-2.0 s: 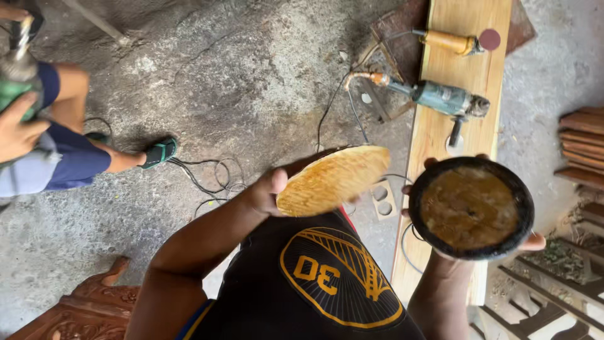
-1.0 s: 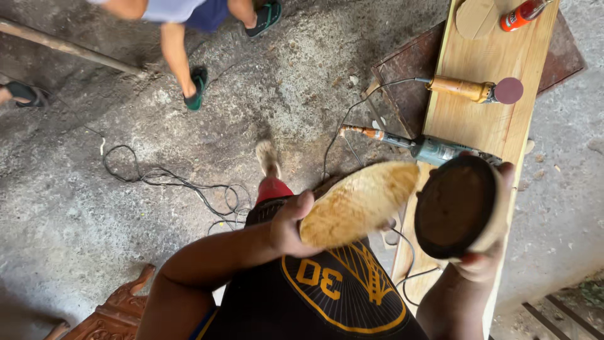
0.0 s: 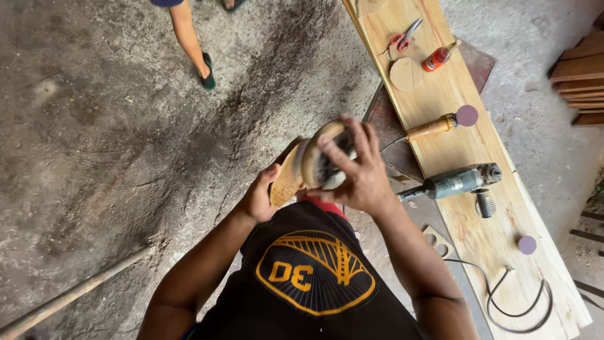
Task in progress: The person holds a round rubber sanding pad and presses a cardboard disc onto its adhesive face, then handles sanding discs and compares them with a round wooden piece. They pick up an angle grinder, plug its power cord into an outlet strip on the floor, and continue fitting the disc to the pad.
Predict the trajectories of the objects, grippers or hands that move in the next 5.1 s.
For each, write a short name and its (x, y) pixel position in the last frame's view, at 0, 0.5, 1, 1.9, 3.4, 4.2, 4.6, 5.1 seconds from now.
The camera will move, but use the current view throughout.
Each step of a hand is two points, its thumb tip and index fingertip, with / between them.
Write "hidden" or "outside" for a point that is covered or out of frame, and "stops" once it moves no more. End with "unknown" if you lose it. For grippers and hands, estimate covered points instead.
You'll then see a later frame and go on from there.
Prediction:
round black-rimmed rubber sanding pad: (329, 156) (385, 52) (464, 21) (457, 31) (449, 123) (451, 141) (433, 204) (382, 281)
large glue-coated cardboard disc with printed back: (289, 174) (351, 63) (385, 11) (415, 32) (434, 87) (417, 117) (418, 105) (449, 152)
left hand: (275, 168)/(306, 159) (353, 102)/(364, 56) (376, 32)/(404, 11) outside/(437, 55) (388, 97)/(450, 98) (372, 115)/(430, 125) (411, 83)/(438, 116) (488, 127)/(438, 209)
right hand: (312, 190)/(323, 134) (412, 55)/(381, 30) (447, 28)/(481, 11) (412, 43)/(490, 11) (458, 139)/(478, 124) (455, 158)/(481, 157) (424, 227)/(452, 229) (359, 336)/(414, 297)

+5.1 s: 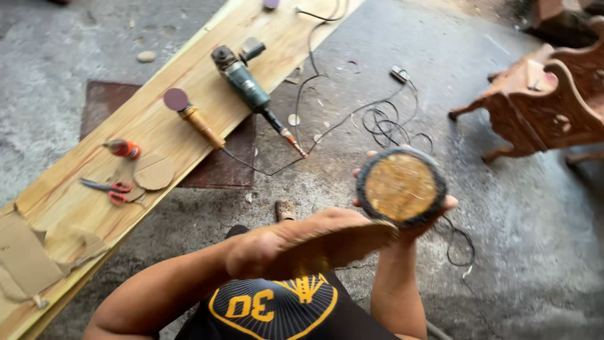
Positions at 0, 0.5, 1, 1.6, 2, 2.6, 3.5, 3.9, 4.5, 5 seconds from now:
round black-rimmed rubber sanding pad: (401, 188) (378, 176) (344, 174) (324, 175) (281, 178) (256, 182) (205, 186) (229, 169) (238, 184) (238, 185)
large glue-coated cardboard disc with printed back: (330, 249) (308, 260) (278, 261) (263, 219) (256, 209) (249, 183) (196, 212) (224, 177) (231, 191) (232, 193)
left hand: (304, 238)/(372, 224) (230, 254)/(351, 243) (194, 258)/(320, 240) (247, 271)/(287, 198) (275, 259)/(273, 192) (214, 219)/(226, 170) (170, 215)/(211, 182) (202, 208)/(197, 185) (211, 197)/(201, 181) (205, 194)/(201, 181)
right hand: (460, 202)/(401, 155) (433, 191)/(378, 141) (395, 183)/(347, 128) (363, 190)/(325, 126) (322, 167)/(274, 140) (257, 217)/(262, 139) (219, 219)/(183, 162) (227, 196)/(229, 126) (233, 206)/(236, 140) (234, 208)/(239, 142)

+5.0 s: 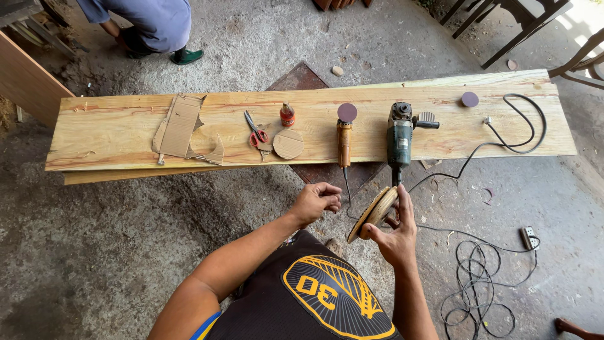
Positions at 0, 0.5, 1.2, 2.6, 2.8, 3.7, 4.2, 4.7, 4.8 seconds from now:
round black-rimmed rubber sanding pad: (377, 213) (391, 213) (392, 214) (381, 218) (376, 218) (365, 217) (386, 214) (389, 215) (392, 216)
large glue-coated cardboard disc with printed back: (367, 214) (383, 213) (380, 214) (370, 216) (361, 216) (342, 220) (356, 221) (362, 226) (364, 227)
left hand: (343, 198)/(346, 187) (330, 214)/(332, 199) (323, 221)/(324, 211) (324, 207)/(325, 192) (328, 195)/(339, 192) (338, 213)/(359, 203) (353, 257)/(367, 210) (357, 266)/(374, 209) (358, 269)/(376, 210)
right hand: (362, 226)/(401, 186) (382, 222)/(417, 189) (382, 223)/(419, 192) (372, 227)/(405, 190) (358, 230)/(396, 188) (341, 236)/(381, 190) (400, 225)/(401, 190) (418, 227)/(397, 191) (425, 227)/(400, 190)

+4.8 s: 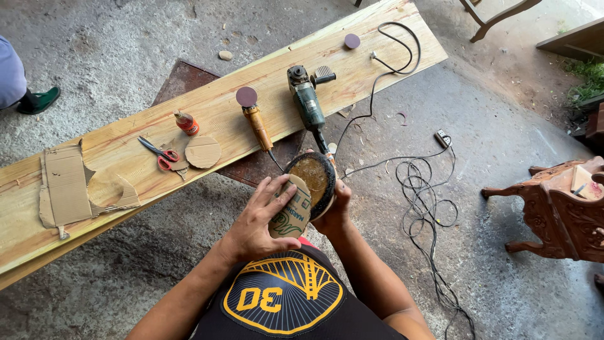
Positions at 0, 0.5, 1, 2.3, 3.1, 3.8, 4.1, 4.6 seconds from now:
round black-rimmed rubber sanding pad: (311, 185) (314, 187) (323, 190) (329, 197) (361, 188) (344, 189) (302, 205) (258, 190)
large glue-coated cardboard disc with printed back: (289, 208) (291, 207) (287, 208) (281, 192) (231, 193) (260, 219) (259, 216) (235, 200)
left hand: (299, 250)/(294, 186) (304, 249)/(298, 187) (297, 252)/(298, 193) (287, 235)/(301, 196) (168, 190)/(237, 160) (202, 218)/(277, 202) (213, 217)/(279, 199) (218, 207)/(253, 172)
right hand: (340, 182)/(309, 156) (349, 180)/(311, 154) (364, 181)/(322, 156) (368, 181)/(325, 165) (417, 206)/(352, 156) (377, 214)/(351, 152) (298, 256)/(310, 160) (257, 230)/(246, 168)

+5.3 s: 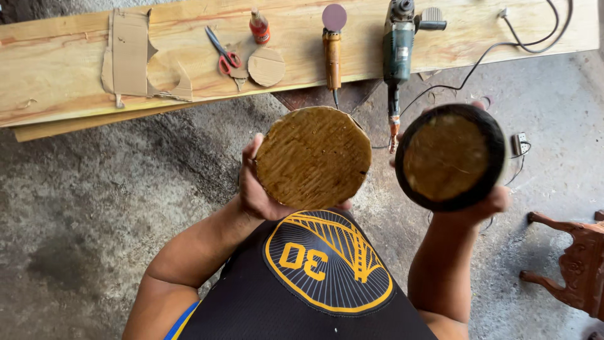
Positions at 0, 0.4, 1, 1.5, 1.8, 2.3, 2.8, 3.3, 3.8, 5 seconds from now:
round black-rimmed rubber sanding pad: (451, 158) (442, 180) (440, 182) (399, 158) (398, 156) (402, 162) (475, 181) (460, 183) (421, 179) (344, 165)
large glue-coated cardboard disc with printed back: (312, 158) (317, 176) (333, 178) (340, 157) (338, 152) (345, 143) (312, 158) (303, 160) (298, 160) (288, 126)
left hand: (253, 132)/(334, 133) (242, 143)/(339, 143) (263, 217)/(363, 149) (340, 226)/(356, 160) (339, 208)/(349, 144) (333, 207)/(373, 158) (222, 144)/(335, 125) (199, 166)/(331, 111) (206, 187)/(311, 115) (244, 158)/(285, 84)
right hand: (476, 194)/(471, 105) (512, 199)/(448, 139) (502, 198)/(450, 139) (455, 172)/(411, 112) (451, 163)/(406, 107) (474, 165)/(429, 117) (516, 163)/(474, 123) (490, 157)/(446, 134) (457, 190)/(427, 133) (330, 205)/(340, 139)

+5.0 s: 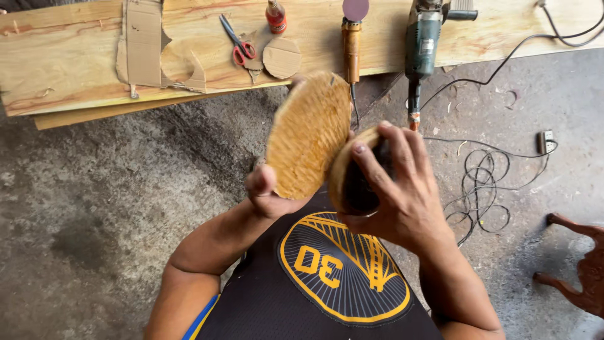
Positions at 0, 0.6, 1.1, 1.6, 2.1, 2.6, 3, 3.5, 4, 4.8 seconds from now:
round black-rimmed rubber sanding pad: (364, 174) (409, 162) (412, 160) (336, 148) (332, 144) (328, 140) (304, 124) (321, 150) (326, 153) (346, 140)
large glue-coated cardboard disc with printed back: (308, 135) (362, 161) (343, 148) (313, 130) (314, 130) (310, 127) (306, 129) (302, 131) (307, 133) (346, 105)
left hand: (260, 173)/(304, 86) (358, 227)/(381, 159) (336, 202)/(358, 127) (292, 151)/(343, 117) (299, 157)/(346, 123) (290, 144)/(342, 105) (244, 107)/(328, 97) (282, 162)/(336, 111) (291, 164)/(342, 122) (291, 123)/(327, 122)
right hand: (347, 213)/(363, 147) (462, 186)/(439, 140) (480, 172)/(457, 128) (315, 189)/(347, 112) (311, 183)/(338, 111) (317, 184)/(346, 104) (336, 185)/(365, 101) (304, 195)/(334, 129) (308, 193)/(343, 129) (372, 152)/(372, 130)

